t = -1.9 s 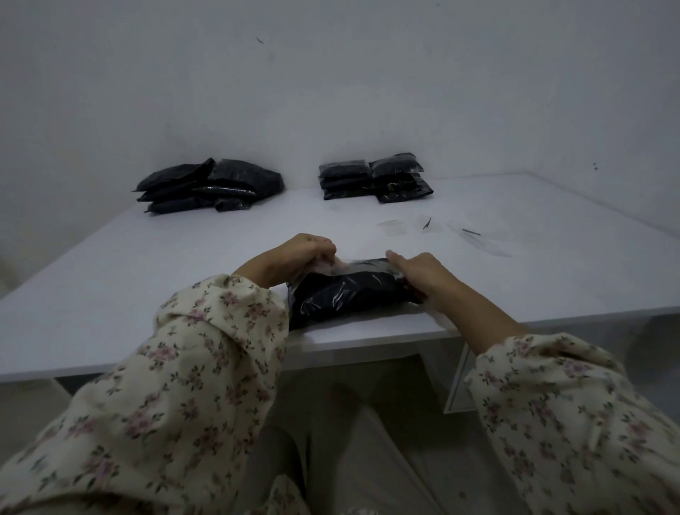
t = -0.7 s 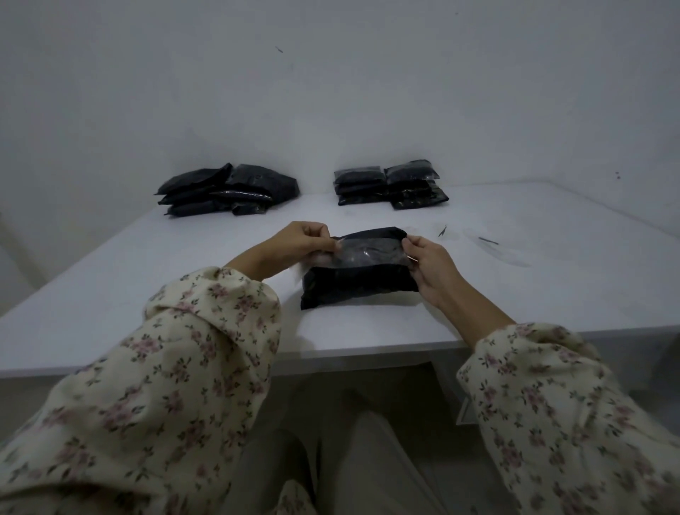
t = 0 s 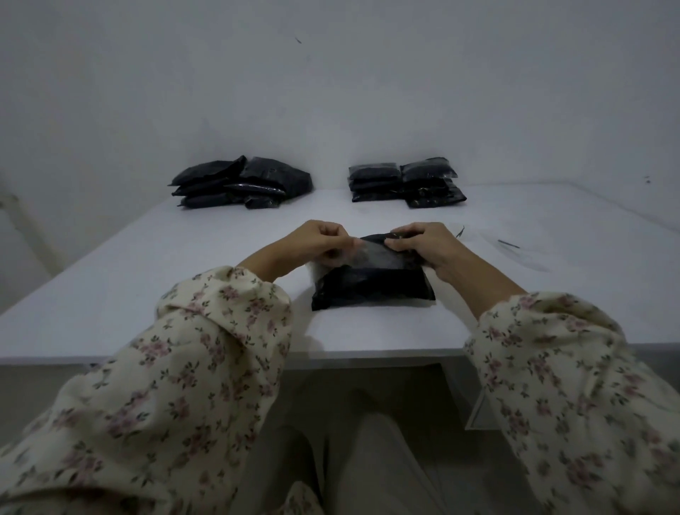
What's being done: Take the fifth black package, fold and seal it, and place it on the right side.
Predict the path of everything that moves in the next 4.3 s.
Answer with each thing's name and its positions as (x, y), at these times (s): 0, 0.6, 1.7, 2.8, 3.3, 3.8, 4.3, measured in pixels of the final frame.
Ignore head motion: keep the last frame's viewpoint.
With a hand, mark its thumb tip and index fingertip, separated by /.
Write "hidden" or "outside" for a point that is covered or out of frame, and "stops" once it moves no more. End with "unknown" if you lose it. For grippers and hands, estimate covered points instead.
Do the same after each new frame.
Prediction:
plump black plastic package: (373, 274) (376, 266) (366, 293) (351, 286) (346, 307) (329, 298) (324, 307)
long clear tape strip: (374, 256) (367, 256) (355, 266) (362, 271) (353, 285) (332, 275) (327, 285)
left hand: (359, 246)/(349, 253) (324, 241)/(319, 245) (324, 235)/(324, 238) (337, 223)/(337, 240) (335, 250)/(342, 246) (319, 269)/(342, 272) (313, 278)/(331, 283)
right hand: (384, 245)/(388, 237) (396, 246)/(400, 233) (340, 248)/(348, 259) (343, 222)/(344, 223) (343, 236)/(345, 236) (325, 212)/(328, 210) (343, 227)/(345, 227)

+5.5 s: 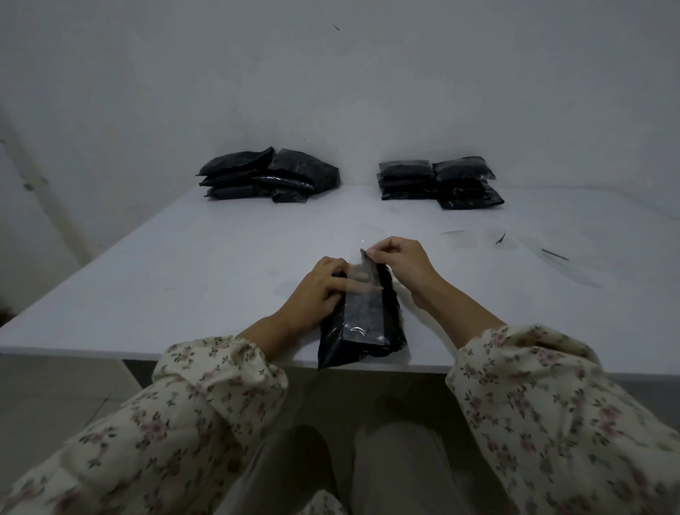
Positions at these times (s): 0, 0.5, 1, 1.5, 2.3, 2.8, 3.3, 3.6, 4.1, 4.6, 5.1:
plump black plastic package: (361, 313) (362, 312) (361, 314) (329, 299) (322, 289) (322, 289) (318, 280) (319, 276) (345, 236) (368, 289) (359, 309)
long clear tape strip: (364, 294) (365, 295) (364, 299) (331, 281) (333, 271) (332, 272) (331, 262) (332, 258) (359, 218) (358, 231) (358, 244)
left hand: (338, 289)/(368, 283) (355, 277)/(371, 272) (353, 282)/(349, 269) (322, 260)/(361, 269) (346, 288)/(368, 275) (343, 288)/(365, 281) (332, 279)/(355, 261) (337, 279)/(358, 262) (356, 250)/(351, 214) (353, 229)/(362, 224) (352, 248)/(355, 240)
right hand: (366, 254)/(367, 255) (370, 251)/(371, 252) (366, 261)/(367, 261) (370, 272)/(377, 274) (379, 285)/(376, 290) (376, 293)/(384, 297) (377, 252)/(362, 264) (362, 255)/(358, 263) (368, 226)/(368, 232) (371, 239)/(362, 219) (380, 247)/(364, 253)

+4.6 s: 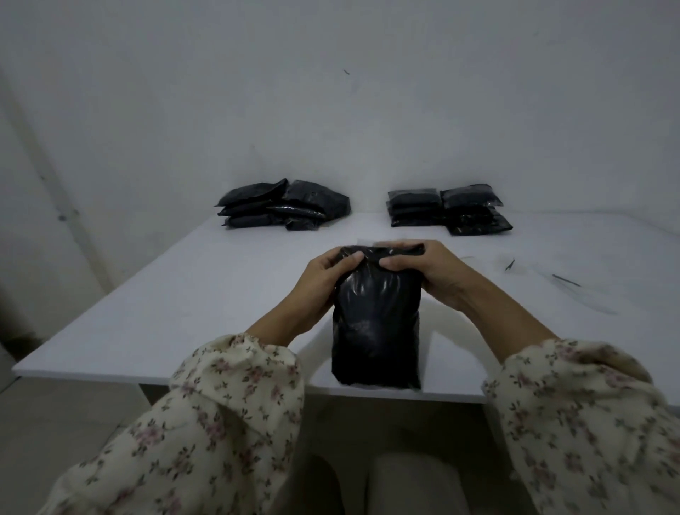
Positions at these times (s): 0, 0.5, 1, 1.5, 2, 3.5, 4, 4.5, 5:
plump black plastic package: (377, 315) (369, 335) (371, 334) (373, 334) (370, 315) (360, 280) (345, 301) (343, 301) (377, 262)
long clear tape strip: (368, 260) (368, 272) (363, 268) hidden hidden (378, 261) (354, 288) (349, 283) (378, 246)
left hand: (362, 257)/(371, 252) (362, 276)/(365, 267) (365, 272)/(370, 259) (367, 265)/(370, 262) (373, 278)/(369, 276) (373, 256)/(379, 250) (359, 304)/(367, 307) (367, 324)/(367, 304) (354, 253)/(350, 239)
right hand: (380, 267)/(371, 247) (389, 275)/(373, 280) (369, 270)/(368, 275) (370, 270)/(372, 272) (394, 270)/(398, 281) (390, 276)/(393, 270) (388, 301)/(393, 296) (380, 327)/(380, 295) (401, 266)/(419, 263)

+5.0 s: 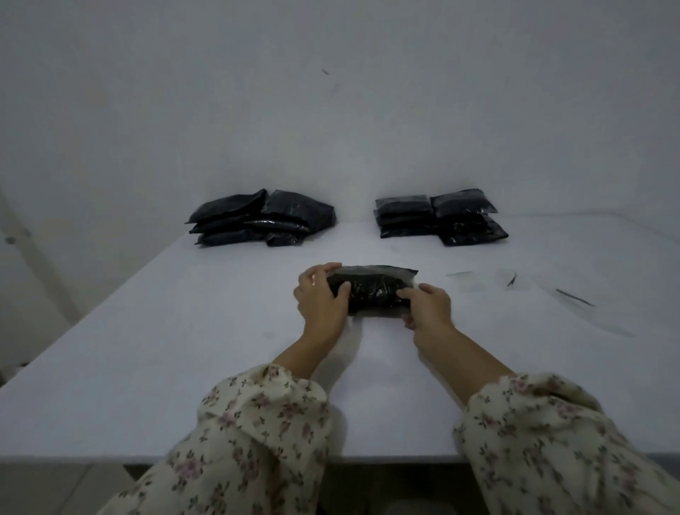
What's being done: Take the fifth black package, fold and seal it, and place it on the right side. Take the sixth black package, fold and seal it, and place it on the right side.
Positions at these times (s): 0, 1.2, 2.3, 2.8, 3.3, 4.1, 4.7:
plump black plastic package: (371, 289) (389, 237) (407, 238) stops
flat black plastic package: (301, 209) (296, 196) (332, 221) (317, 221) (331, 305) (335, 332) (330, 343)
long clear tape strip: (371, 271) (387, 224) (405, 226) stops
left hand: (344, 280)/(338, 263) (305, 225)/(310, 209) (330, 250)/(339, 247) (339, 267)/(321, 235) (327, 288)/(333, 280) (320, 292)/(321, 285) (322, 291)/(329, 290)
right hand: (397, 291)/(416, 285) (394, 250)/(429, 233) (337, 246)/(358, 242) (335, 235)/(335, 231) (349, 292)/(346, 285) (362, 294)/(357, 289) (375, 287)/(352, 291)

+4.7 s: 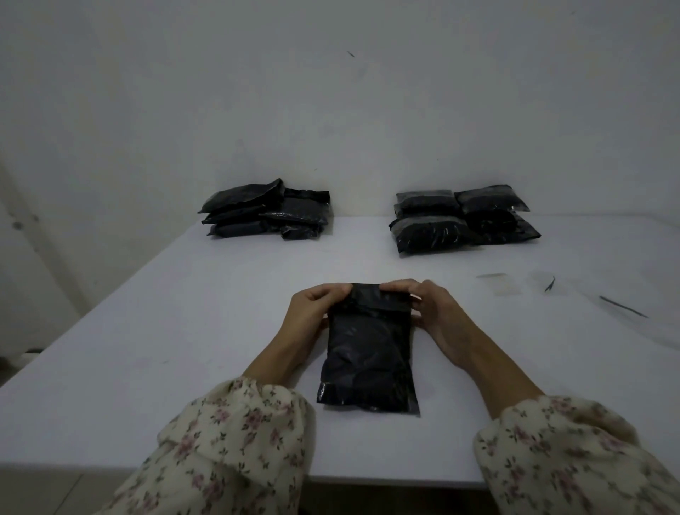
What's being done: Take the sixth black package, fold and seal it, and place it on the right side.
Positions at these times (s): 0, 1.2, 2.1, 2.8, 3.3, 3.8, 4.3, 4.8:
flat black plastic package: (369, 350) (361, 350) (461, 322) (467, 312) (465, 318) (465, 313) (469, 316) (463, 320)
short clear tape strip: (498, 284) (498, 284) (498, 284) (509, 260) (464, 283) (462, 289) (463, 280) (462, 292)
left hand: (347, 288)/(355, 288) (323, 322)/(360, 322) (489, 314)/(474, 300) (493, 306)/(487, 294) (455, 275)/(463, 293) (445, 269)/(451, 281) (437, 264)/(446, 276) (433, 283)/(438, 289)
right hand: (407, 287)/(380, 290) (409, 328)/(392, 328) (526, 303)/(529, 294) (511, 270)/(511, 270) (480, 275)/(479, 287) (490, 269)/(473, 264) (477, 272)/(465, 302) (493, 281)/(498, 289)

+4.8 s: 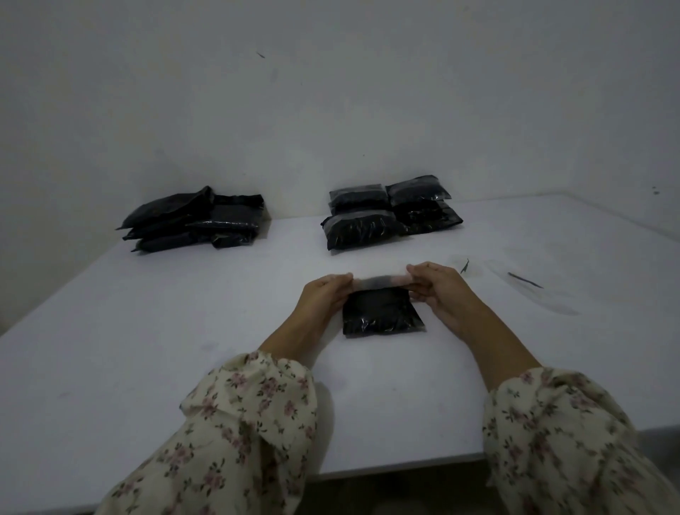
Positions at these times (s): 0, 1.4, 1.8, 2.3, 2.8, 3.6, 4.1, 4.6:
flat black plastic package: (380, 310) (366, 318) (363, 311) (358, 303) (365, 298) (365, 291) (367, 290) (364, 295)
short clear tape strip: (380, 282) (361, 302) (356, 294) (355, 286) (361, 281) (359, 275) (360, 274) (359, 279)
left hand: (351, 277)/(355, 283) (337, 301)/(330, 303) (329, 300)/(319, 307) (329, 291)/(328, 298) (326, 279)/(333, 286) (335, 283)/(328, 278) (328, 269)/(337, 277) (339, 282)/(350, 291)
right hand: (406, 269)/(409, 276) (386, 299)/(397, 305) (379, 287)/(397, 275) (384, 261)/(369, 273) (382, 268)/(374, 271) (385, 266)/(379, 266) (388, 264)/(383, 264) (383, 267)/(380, 265)

